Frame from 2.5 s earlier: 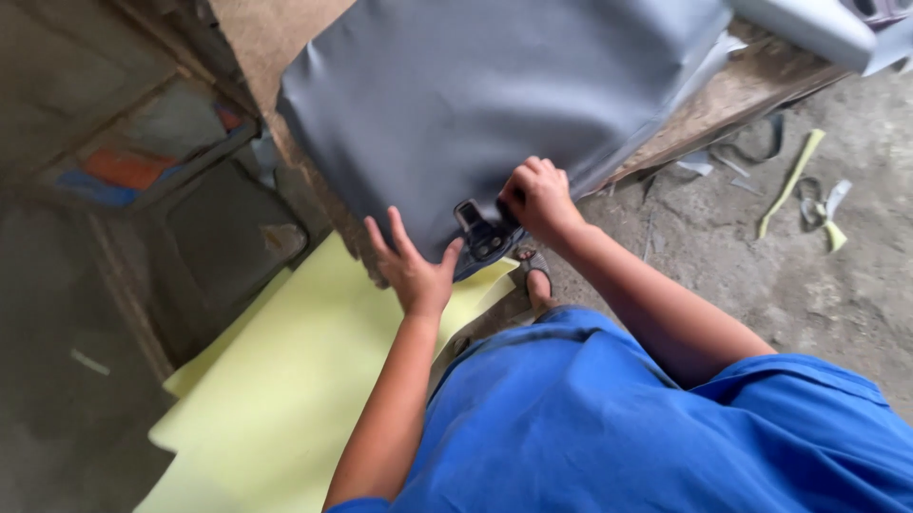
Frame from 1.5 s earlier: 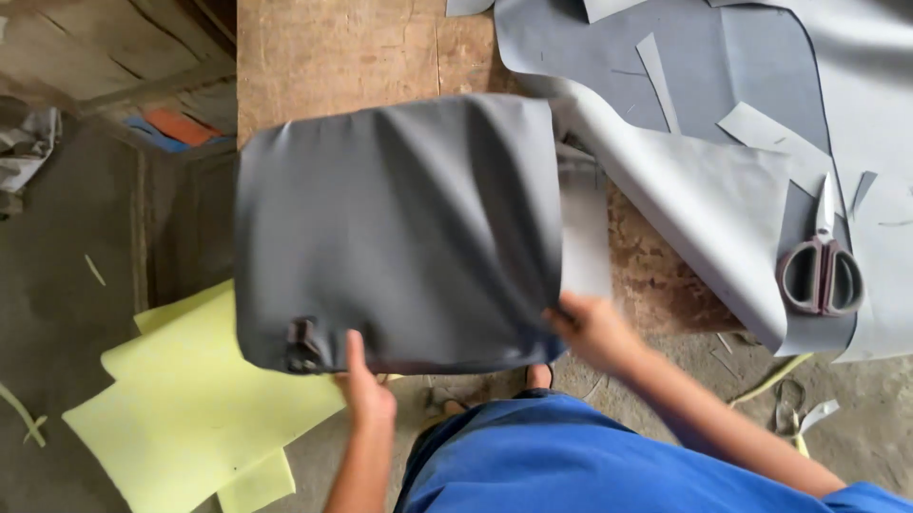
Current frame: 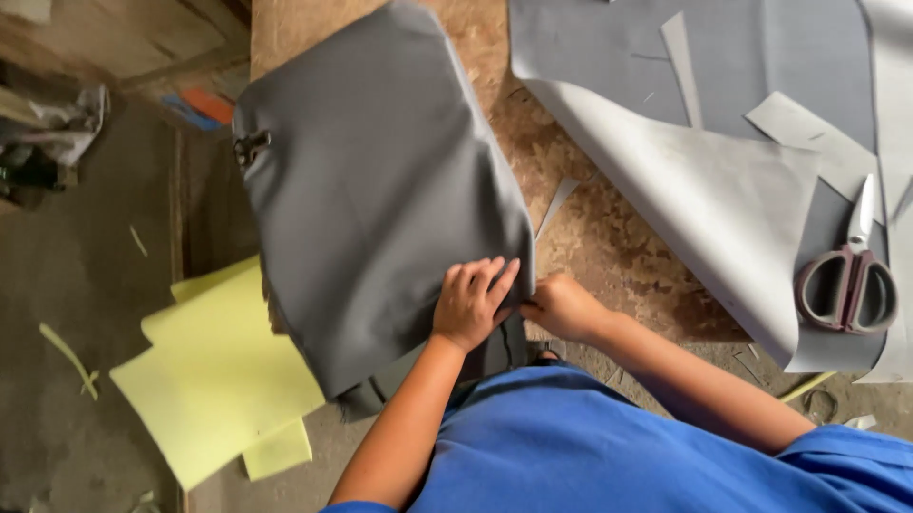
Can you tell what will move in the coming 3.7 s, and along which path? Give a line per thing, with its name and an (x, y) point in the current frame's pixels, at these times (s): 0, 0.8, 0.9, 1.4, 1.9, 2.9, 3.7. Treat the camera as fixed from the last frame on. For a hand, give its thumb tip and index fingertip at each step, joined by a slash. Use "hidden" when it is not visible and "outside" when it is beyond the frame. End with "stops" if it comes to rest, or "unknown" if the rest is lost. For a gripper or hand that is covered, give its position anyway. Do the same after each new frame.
gray upholstered seat backrest: (385, 207) (393, 125) (470, 159) (496, 197) (438, 217) (443, 196) (444, 190)
left hand: (518, 301)/(519, 264) (259, 238)/(274, 234) (309, 263)/(313, 259) (368, 336)/(388, 337) (312, 308)/(338, 311) (277, 313)/(284, 320) (290, 313)/(298, 323)
right hand: (520, 312)/(549, 310) (283, 397)/(299, 407) (258, 353)/(265, 368) (525, 384)/(525, 334) (435, 375)/(436, 365) (547, 261)/(494, 168) (351, 213)/(326, 177)

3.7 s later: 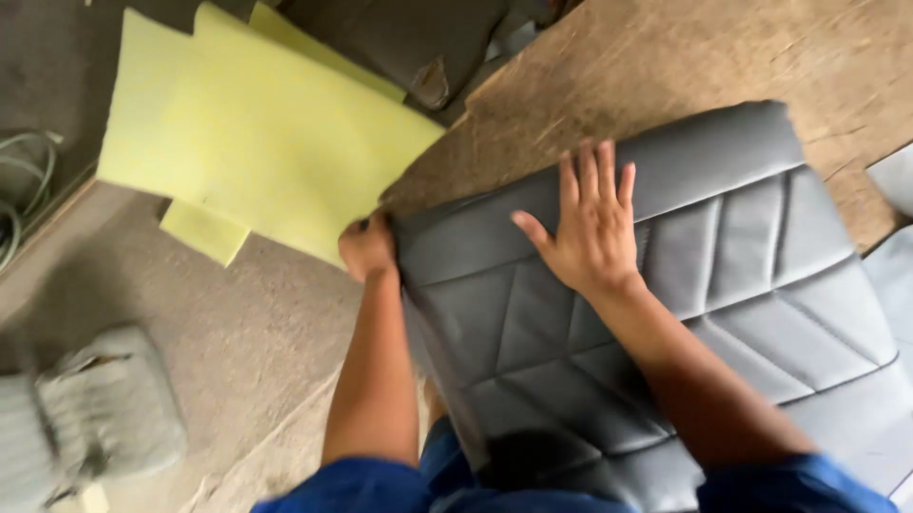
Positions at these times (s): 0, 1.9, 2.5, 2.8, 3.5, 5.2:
gray upholstered seat backrest: (642, 313) (577, 273) (636, 229) (708, 191) (569, 233) (542, 239)
left hand: (377, 221)/(375, 239) (382, 258)/(376, 253) (268, 167)/(302, 150) (398, 434)/(430, 381) (588, 445)/(575, 418) (595, 441)/(575, 461)
right hand: (539, 222)/(558, 165) (816, 160)/(819, 180) outside outside (575, 431)/(587, 437) outside

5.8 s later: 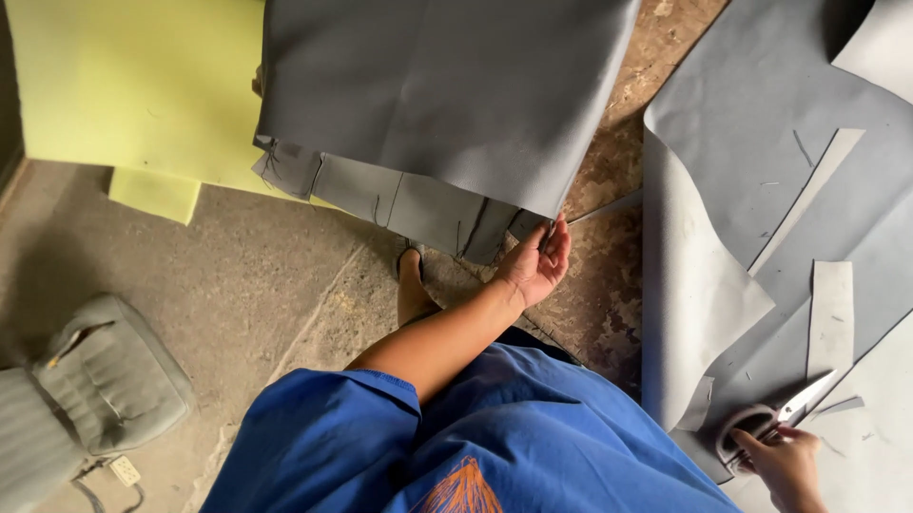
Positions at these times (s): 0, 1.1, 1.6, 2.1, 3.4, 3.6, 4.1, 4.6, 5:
gray upholstered seat backrest: (435, 78) (431, 85) (431, 72) (433, 78) (445, 61) (445, 61) (461, 27) outside outside
maroon-handled scissors: (770, 425) (613, 212) (621, 207) (614, 180) (625, 233) (657, 222) stops
rectangular gray vinyl scrap: hidden (549, 217) (558, 226) (551, 233) (566, 274) (515, 228) (496, 245) stops
left hand: (550, 222)/(562, 217) (578, 220)/(588, 222) (586, 233)/(598, 235) (574, 238)/(588, 240) (574, 296)/(544, 296) (530, 240)/(512, 239) (434, 229)/(438, 228) (447, 166)/(453, 156) (470, 149)/(474, 140)
right hand: (735, 427)/(765, 431) (583, 235)/(613, 236) (598, 223)/(604, 229) (600, 203)/(577, 197) (633, 259)/(602, 221) (659, 233)/(652, 214) (501, 224)/(512, 203) (544, 225)/(550, 211) (500, 192)/(549, 180)

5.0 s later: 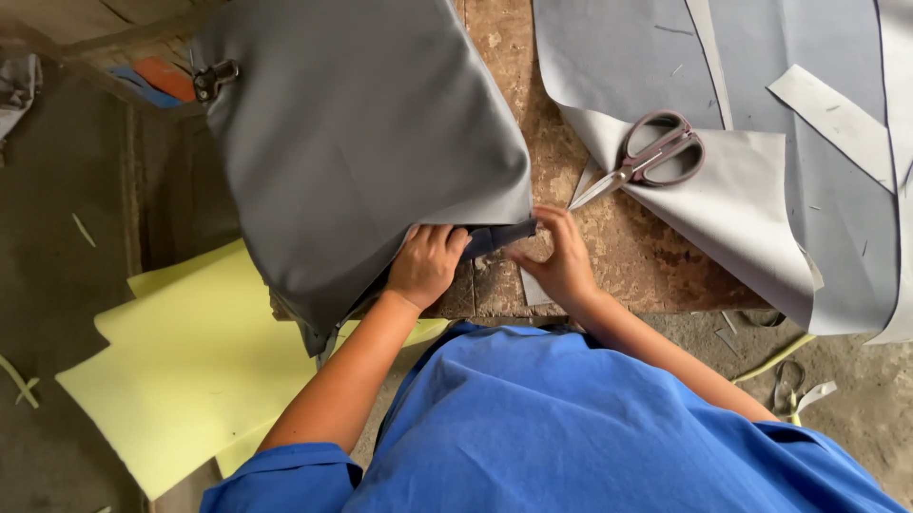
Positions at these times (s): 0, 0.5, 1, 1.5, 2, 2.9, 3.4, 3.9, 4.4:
gray upholstered seat backrest: (364, 135) (353, 151) (351, 159) (348, 182) (352, 191) (401, 190) (422, 202) (393, 178) (397, 187)
maroon-handled scissors: (638, 165) (638, 165) (638, 165) (638, 165) (638, 165) (623, 166) (639, 171) (684, 195) (674, 256)
tiny square gray scrap: hidden hidden hidden (290, 336) hidden hidden (367, 289) stops
left hand: (463, 240)/(460, 232) (482, 230)/(466, 244) (484, 238)/(482, 251) (299, 339)/(299, 330) (338, 338)/(293, 314) (342, 349)/(332, 321) (464, 368)/(461, 359) (359, 343)/(373, 346) (496, 295)/(509, 284)
right hand: (509, 249)/(535, 212) (507, 234)/(511, 239) (501, 245)/(493, 234) (499, 263)/(501, 240) (630, 239)/(666, 206) (632, 168)/(625, 129) (672, 187)/(663, 140) (705, 214)/(688, 180) (659, 274)/(649, 255)

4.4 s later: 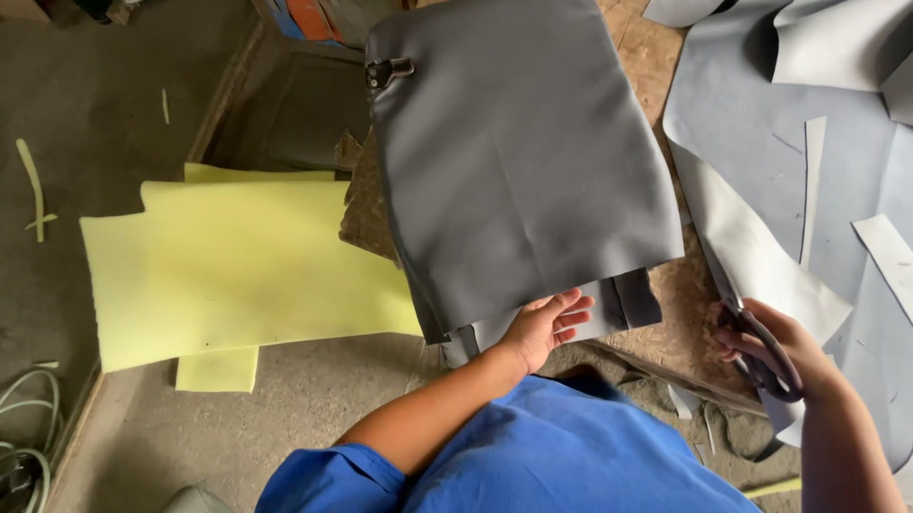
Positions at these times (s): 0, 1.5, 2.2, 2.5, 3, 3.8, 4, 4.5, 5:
gray upholstered seat backrest: (521, 164) (523, 175) (523, 169) (513, 173) (477, 184) (457, 192) (443, 194) (441, 192) (469, 181)
maroon-handled scissors: (745, 325) (689, 257) (559, 275) (497, 293) (480, 297) (453, 296) (446, 298) (424, 303) (443, 308)
long tapered gray vinyl strip: hidden hidden (572, 307) (518, 323) (384, 346) (355, 358) hidden hidden hidden
left hand: (575, 291)/(582, 290) (615, 272)/(616, 276) (650, 337)/(646, 337) (646, 387)/(642, 380) (365, 344)/(325, 334) (416, 328)/(416, 338) (414, 328)/(413, 338) (413, 331)/(414, 338) (402, 337)/(395, 333)
right hand: (723, 336)/(716, 318) (671, 250)/(686, 276) (552, 297)/(560, 288) (485, 317)/(508, 306) (461, 316)/(488, 314) (427, 338)/(473, 315) (419, 348)/(465, 314) (406, 348)/(445, 316) (422, 338)/(457, 328)

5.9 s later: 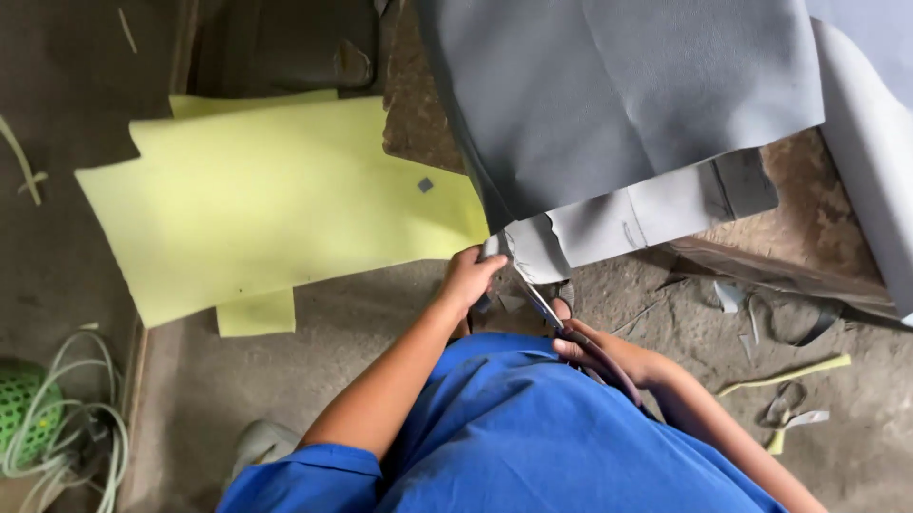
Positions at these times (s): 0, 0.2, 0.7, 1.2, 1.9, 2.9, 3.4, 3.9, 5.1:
gray upholstered seat backrest: (628, 78) (618, 93) (617, 83) (616, 63) (613, 50) (615, 44) (623, 50) (620, 44) (593, 35)
maroon-handled scissors: (568, 333) (546, 321) (541, 287) (541, 277) (558, 263) (633, 289) (912, 176) outside outside
left hand: (508, 257)/(497, 256) (507, 254)/(500, 254) (504, 254)/(500, 256) (505, 252)/(496, 257) (506, 252)/(498, 255) (514, 251)/(490, 247) (520, 240)/(526, 247) (497, 220)/(491, 216) (446, 217)/(440, 217)
right hand: (551, 345)/(548, 332) (528, 327)/(531, 316) (515, 287)/(525, 288) (525, 286)/(531, 285) (536, 281)/(550, 269) (604, 310)/(596, 285) (871, 192)/outside (569, 238)/(561, 242) (688, 191)/(686, 205)

